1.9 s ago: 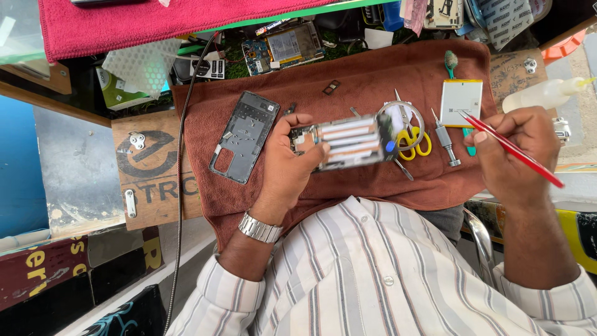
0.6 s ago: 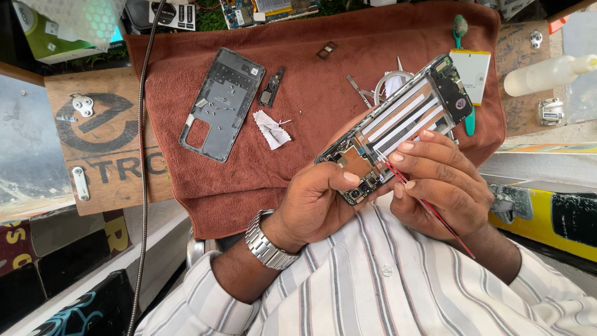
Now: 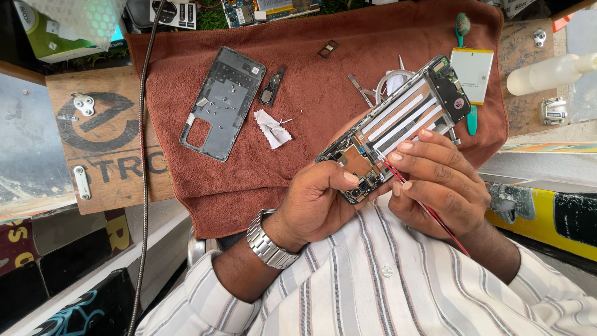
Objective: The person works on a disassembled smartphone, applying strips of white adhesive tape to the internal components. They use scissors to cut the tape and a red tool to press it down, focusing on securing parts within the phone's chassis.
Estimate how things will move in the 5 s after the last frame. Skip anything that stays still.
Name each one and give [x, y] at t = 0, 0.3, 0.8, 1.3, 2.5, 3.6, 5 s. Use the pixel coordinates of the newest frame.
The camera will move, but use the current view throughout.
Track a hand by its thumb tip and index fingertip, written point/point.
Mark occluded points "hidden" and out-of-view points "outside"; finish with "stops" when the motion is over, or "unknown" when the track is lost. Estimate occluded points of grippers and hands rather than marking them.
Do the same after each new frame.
red tweezers: [426, 207] [425, 205] [425, 203] [423, 199] [431, 195] [416, 188] [415, 183]
white tape backing strip: [405, 122] [404, 123] [403, 123] [402, 124] [406, 122] [525, 107] [525, 107]
left hand: [351, 175]/[380, 132] [351, 176]/[379, 127] [351, 175]/[379, 131] [351, 176]/[378, 127] [352, 177]/[380, 118] [349, 171]/[374, 119] [350, 172]/[373, 118]
right hand: [393, 178]/[408, 183] [392, 177]/[407, 183] [393, 176]/[411, 182] [392, 174]/[410, 179] [408, 168]/[424, 169] [385, 168]/[409, 165] [384, 162]/[403, 163]

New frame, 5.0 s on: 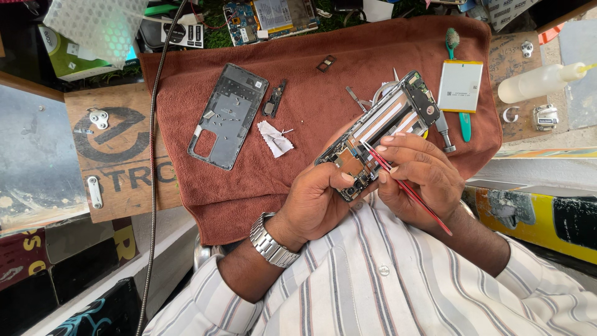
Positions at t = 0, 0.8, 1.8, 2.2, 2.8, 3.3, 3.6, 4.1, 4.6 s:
red tweezers: [408, 189] [458, 170] [400, 187] [400, 187] [401, 186] [400, 188] [402, 186] [516, 122] [411, 195]
white tape backing strip: [385, 125] [433, 123] [525, 63] stops
white tape backing strip: [378, 116] [375, 117] [383, 118] [383, 119] [384, 119] [385, 119] [389, 119] [530, 59] [381, 114]
left hand: [345, 179]/[367, 127] [344, 183]/[369, 122] [347, 181]/[371, 132] [347, 183]/[371, 127] [347, 183]/[372, 127] [347, 183]/[372, 127] [348, 184]/[372, 129] [343, 175]/[371, 134] [340, 169]/[367, 140]
right hand: [378, 169]/[396, 169] [436, 146]/[454, 144] [377, 170]/[387, 165] [376, 172]/[387, 166] [376, 171]/[387, 166] [376, 172]/[388, 168] [378, 168]/[391, 164] [502, 103]/[512, 105] [384, 176]/[394, 172]

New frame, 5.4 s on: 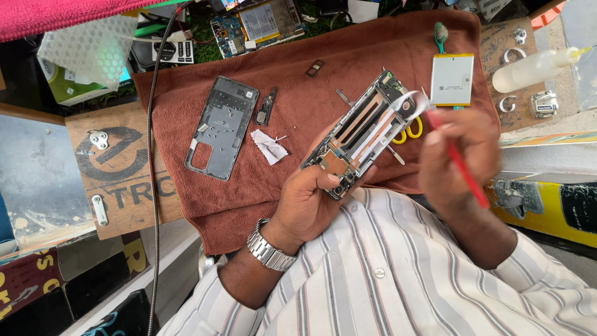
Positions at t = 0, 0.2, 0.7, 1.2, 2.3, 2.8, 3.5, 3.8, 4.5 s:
red tweezers: [455, 154] [504, 104] [435, 177] [395, 190] [390, 192] stops
white tape backing strip: [409, 95] [455, 50] [420, 59] stops
left hand: [331, 181]/[348, 120] [333, 178]/[348, 122] [328, 174]/[353, 129] [324, 170]/[350, 144] [325, 169]/[349, 141] [324, 169]/[350, 144] [325, 169]/[350, 143] [323, 167]/[347, 142] [324, 167]/[348, 147]
right hand: [436, 127]/[448, 125] [496, 89]/[497, 72] [408, 163]/[418, 151] [369, 183]/[383, 176] [365, 181]/[380, 177] stops

